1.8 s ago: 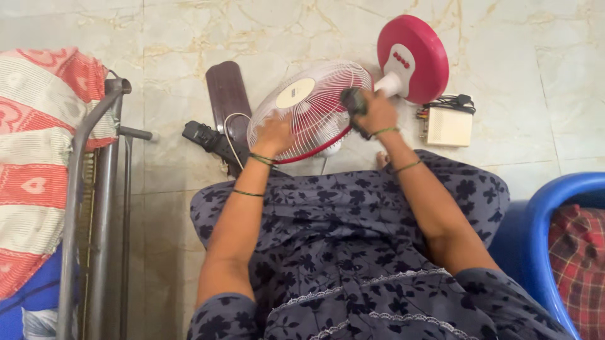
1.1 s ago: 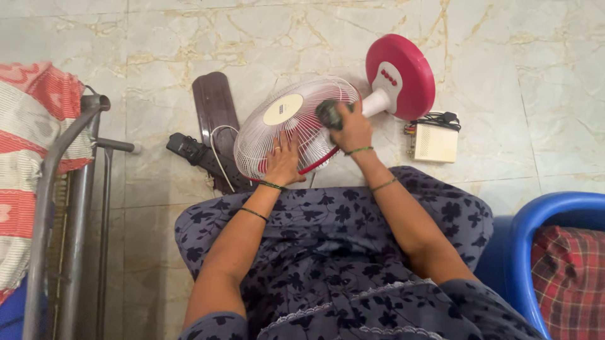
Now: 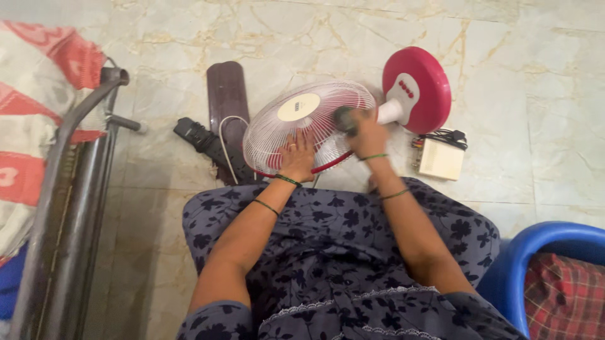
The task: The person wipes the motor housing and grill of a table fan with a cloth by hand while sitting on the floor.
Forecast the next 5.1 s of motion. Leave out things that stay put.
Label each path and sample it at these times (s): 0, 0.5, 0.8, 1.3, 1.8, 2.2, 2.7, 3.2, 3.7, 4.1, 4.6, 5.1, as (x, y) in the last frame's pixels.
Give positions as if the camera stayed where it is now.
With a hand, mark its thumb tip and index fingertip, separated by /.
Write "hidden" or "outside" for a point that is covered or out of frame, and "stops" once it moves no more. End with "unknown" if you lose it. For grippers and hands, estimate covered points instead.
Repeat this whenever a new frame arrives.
pink and white table fan: (328, 121) (333, 119) (329, 115) (330, 120) (339, 113) (347, 107) (349, 104) (349, 108) (351, 110) (351, 112) (347, 110) (346, 111)
dark green and purple cloth: (346, 121) (381, 111) (335, 123) (362, 114) (379, 138) (378, 112) (377, 115) (385, 128) (380, 130) (372, 119) (393, 103) (424, 72)
right hand: (350, 135)/(351, 113) (376, 123)/(394, 103) (333, 136)/(341, 114) (356, 126)/(371, 103) (377, 140)/(403, 138) (373, 121)/(380, 107) (367, 128)/(378, 113) (380, 132)/(399, 121) (370, 135)/(389, 127) (353, 124)/(355, 116) (385, 106)/(384, 99) (407, 83)/(407, 72)

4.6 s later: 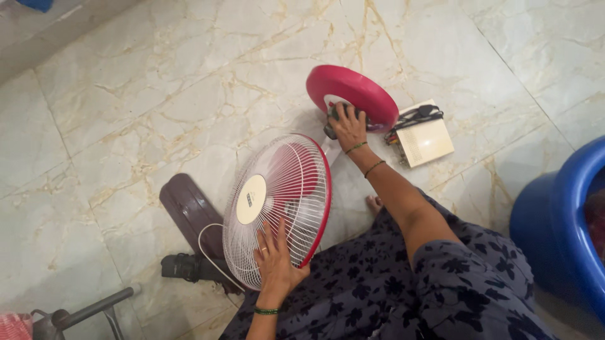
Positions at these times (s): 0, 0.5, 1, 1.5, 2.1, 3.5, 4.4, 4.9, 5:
pink and white table fan: (295, 187) (294, 189) (294, 203) (296, 211) (295, 210) (277, 230) stops
dark green and purple cloth: (342, 116) (351, 74) (385, 175) (364, 197) (353, 190) (316, 219) (307, 203) (313, 203) (313, 206)
left hand: (308, 267)/(279, 216) (308, 268)/(281, 214) (313, 264)/(283, 214) (313, 254)/(286, 212) (307, 247)/(287, 208) (281, 228)/(298, 208) (329, 241)/(288, 209) (309, 240)/(302, 230) (311, 241)/(303, 232)
right hand: (336, 125)/(331, 118) (342, 95)/(334, 85) (389, 179)/(380, 175) (383, 202)/(357, 190) (371, 195)/(346, 183) (324, 225)/(312, 201) (318, 205)/(312, 166) (328, 199)/(310, 173) (326, 201)/(308, 180)

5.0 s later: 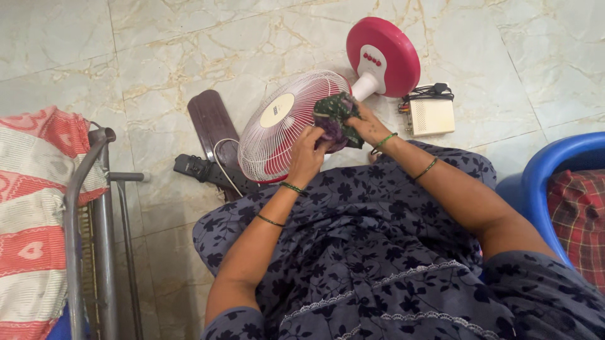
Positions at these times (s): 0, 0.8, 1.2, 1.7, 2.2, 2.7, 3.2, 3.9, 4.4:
dark green and purple cloth: (337, 120) (327, 125) (338, 90) (285, 119) (293, 126) (295, 126) (284, 121) (314, 150) (284, 124)
left hand: (329, 144)/(325, 135) (322, 133)/(331, 132) (266, 112)/(267, 106) (285, 140)/(263, 149) (280, 141)/(263, 155) (283, 139)/(266, 156) (271, 135)/(268, 156) stops
right hand: (347, 123)/(337, 104) (331, 142)/(328, 107) (342, 108)/(348, 72) (297, 130)/(281, 121) (306, 133)/(292, 129) (308, 131)/(297, 129) (292, 130)/(286, 118) (327, 163)/(313, 155) (293, 129)/(286, 120)

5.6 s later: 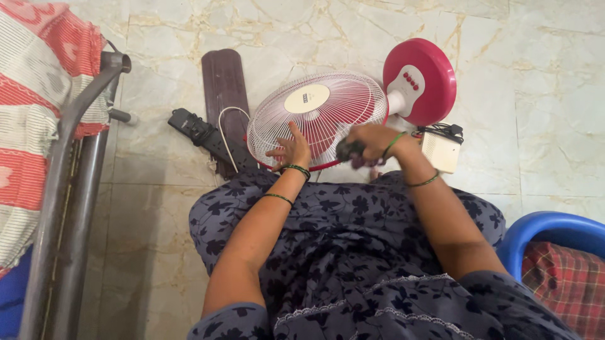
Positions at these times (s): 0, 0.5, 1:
dark green and purple cloth: (351, 151) (318, 109) (312, 106)
right hand: (363, 162)/(347, 156) (329, 111)/(318, 103) (319, 108)/(310, 101)

